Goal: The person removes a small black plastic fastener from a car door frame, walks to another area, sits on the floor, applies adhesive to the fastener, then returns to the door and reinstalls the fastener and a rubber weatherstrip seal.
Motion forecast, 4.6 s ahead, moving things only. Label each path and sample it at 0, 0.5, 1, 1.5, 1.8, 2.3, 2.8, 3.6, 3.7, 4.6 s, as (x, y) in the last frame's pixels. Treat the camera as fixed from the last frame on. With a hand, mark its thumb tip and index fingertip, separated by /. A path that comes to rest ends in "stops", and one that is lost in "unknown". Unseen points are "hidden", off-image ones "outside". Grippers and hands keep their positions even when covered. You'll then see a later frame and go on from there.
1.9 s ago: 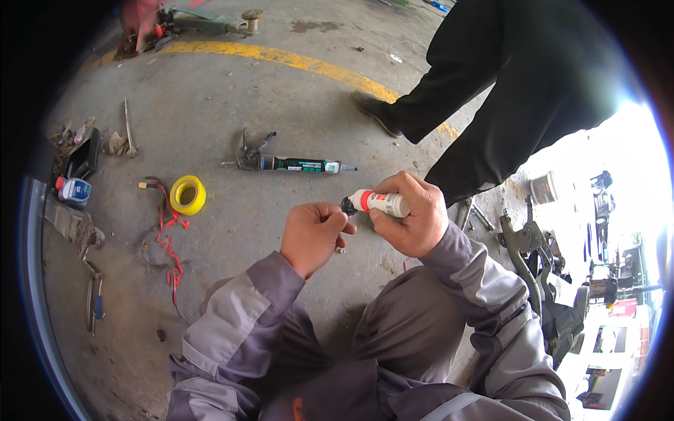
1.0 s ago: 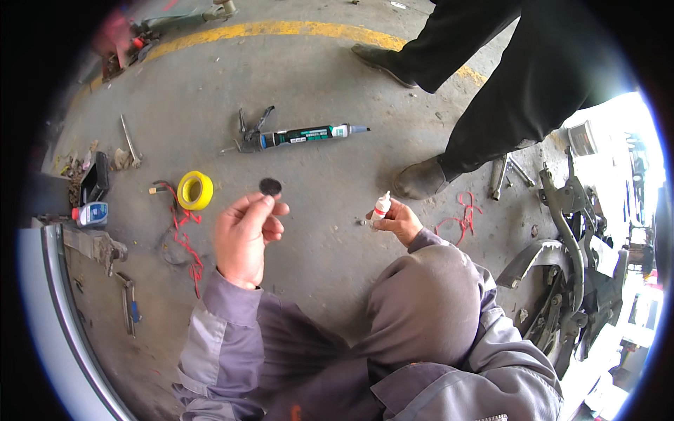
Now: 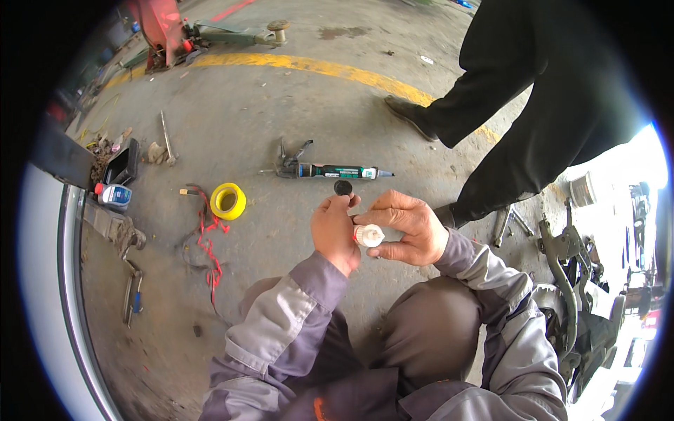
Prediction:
white glue bottle with red label: (368, 235) (336, 213) (329, 203) (351, 199) (357, 192) (360, 192) (369, 192) (401, 230) (402, 234) hidden
round black plastic plug: (343, 187) (302, 171) (314, 180) (311, 167) (315, 164) (329, 166) (338, 164) (319, 165) (324, 165) hidden
left hand: (342, 195)/(348, 195) (314, 184)/(313, 177) (318, 186)/(317, 182) (318, 175)/(320, 173) (320, 170)/(325, 170) (332, 172)/(336, 173) (344, 171)/(348, 174) (323, 170)/(324, 174) (325, 171)/(329, 174) unknown
right hand: (371, 253)/(361, 218) (326, 233)/(328, 200) (320, 220)/(331, 196) (339, 217)/(341, 187) (345, 208)/(357, 187) (346, 208)/(360, 182) (360, 207)/(363, 182) (402, 238)/(406, 230) (402, 244)/(407, 235) (516, 371)/(512, 374)

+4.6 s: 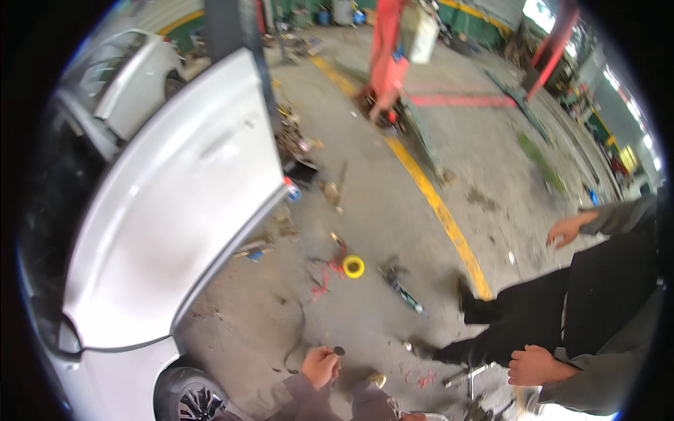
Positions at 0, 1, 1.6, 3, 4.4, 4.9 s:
round black plastic plug: (339, 350) (427, 132) (390, 51) (254, 124) (252, 128) (251, 131)
white car door: (168, 216) (168, 216) (168, 216) (195, 240) hidden (192, 233)
left hand: (336, 354)/(338, 360) (409, 150)/(408, 159) (373, 70)/(384, 88) (155, 97)/(150, 106) unknown
right hand: (398, 417)/(396, 419) (442, 146)/(438, 130) (398, 65)/(396, 60) (257, 137)/(254, 141) (251, 142)/(252, 145) (251, 146)/(257, 147)

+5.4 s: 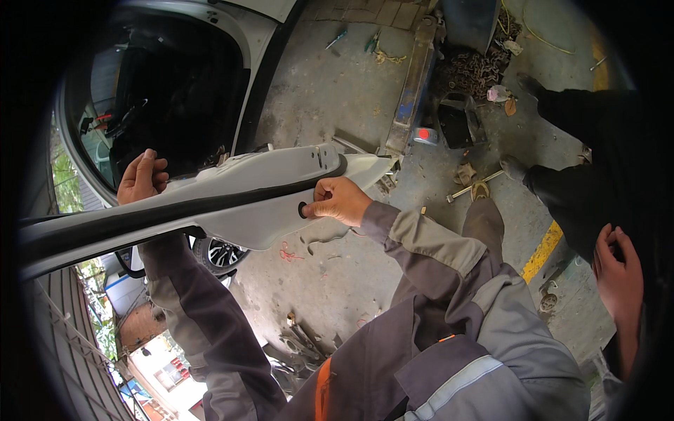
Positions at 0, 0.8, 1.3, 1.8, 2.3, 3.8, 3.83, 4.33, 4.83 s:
white car door: (247, 202) (248, 203) (250, 201) (245, 204) (250, 200) (251, 186) (253, 184) (247, 170) (225, 203)
left hand: (148, 150)/(152, 151) (146, 151)/(150, 151) (147, 150)/(151, 150) (147, 149)/(153, 151) (151, 149)/(153, 151) (150, 148)/(152, 147) (151, 147)/(153, 146) (136, 167)/(141, 155) (291, 268)/(287, 261)
right hand: (305, 213)/(322, 205) (305, 209)/(320, 205) (302, 186)/(318, 194) (277, 170)/(279, 149) (291, 153)/(288, 134) (344, 185)/(344, 196) (358, 186)/(358, 198) (539, 215)/(524, 223) (512, 223)/(517, 222)

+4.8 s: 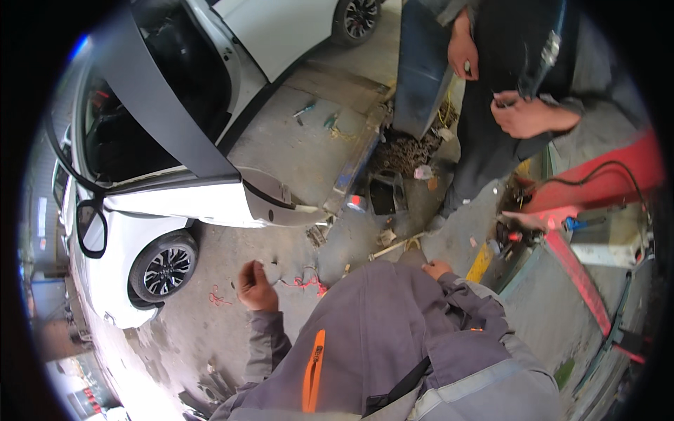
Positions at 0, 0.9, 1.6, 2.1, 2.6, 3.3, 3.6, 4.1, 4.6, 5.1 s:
small black round hole cover: hidden hidden hidden (143, 185) (143, 185) (146, 184) (146, 172) (131, 164) (125, 153) (127, 152)
small black round hole cover: hidden hidden (142, 191) (142, 191) (142, 191) (142, 191) (145, 191) (120, 164) (125, 153) (126, 151)
left hand: (249, 261)/(246, 257) (381, 167)/(361, 157) (313, 91)/(313, 99) (219, 121)/(223, 123) (160, 198)/(160, 195) (159, 192)/(160, 191) (160, 182)/(162, 182) (144, 172)/(148, 173) (137, 160)/(140, 162) (142, 159)/(144, 159)
right hand: (423, 263)/(428, 265) (449, 212)/(452, 219) (381, 101)/(385, 107) (294, 59)/(299, 61) (218, 84)/(223, 84) (150, 190)/(155, 188) (152, 199)/(154, 196) (129, 169)/(128, 173) (136, 158)/(136, 161) (137, 157)/(137, 161)

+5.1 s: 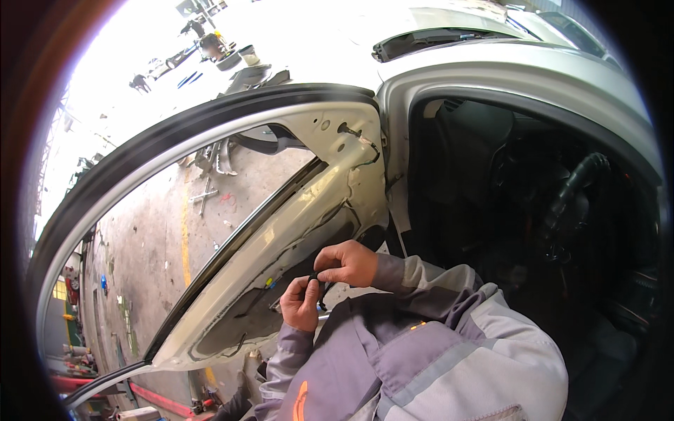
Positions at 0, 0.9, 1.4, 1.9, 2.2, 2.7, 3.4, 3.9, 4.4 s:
small black round hole cover: (313, 277) (293, 287) (300, 284) (302, 284) (306, 288) (315, 278) (362, 125) (322, 123) (319, 121)
small black round hole cover: (318, 274) (338, 150) stops
white car door: (269, 263) (269, 263) (269, 263) (269, 263) (269, 263) (269, 263) (286, 254) (287, 255) hidden
left hand: (313, 281)/(316, 282) (295, 290)/(298, 291) (306, 285)/(309, 286) (304, 284)/(308, 288) (307, 290)/(310, 290) (318, 280)/(318, 278) (274, 212)/(258, 201) (281, 217)/(263, 204) unknown
right hand: (323, 275)/(320, 269) (345, 149)/(344, 151) (352, 148)/(350, 151) (348, 148)/(340, 163) (347, 153)/(344, 157) (323, 232)/(323, 229) (369, 132)/(369, 129) (333, 134)/(334, 128) (331, 130)/(343, 125)

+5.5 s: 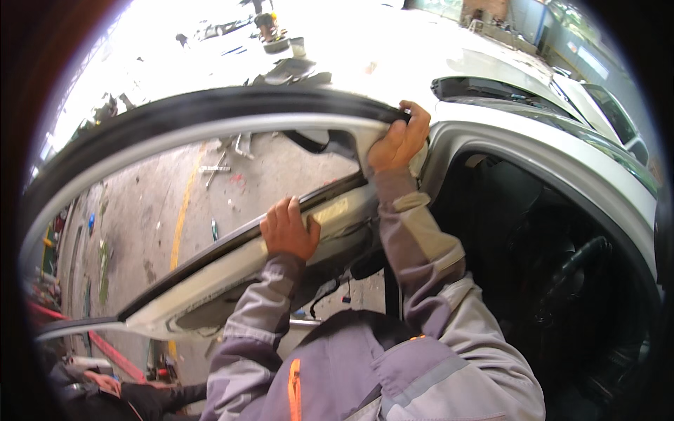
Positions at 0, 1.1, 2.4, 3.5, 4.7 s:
white car door: (279, 263) (242, 291) (190, 339) (124, 368) (190, 321)
left hand: (310, 218)/(296, 199) (320, 385)/(321, 366) (305, 385)/(305, 384) outside outside
right hand: (398, 124)/(404, 106) (429, 190)/(434, 182) (260, 269)/(258, 262) (147, 311)/(142, 290) (163, 294)/(174, 266)

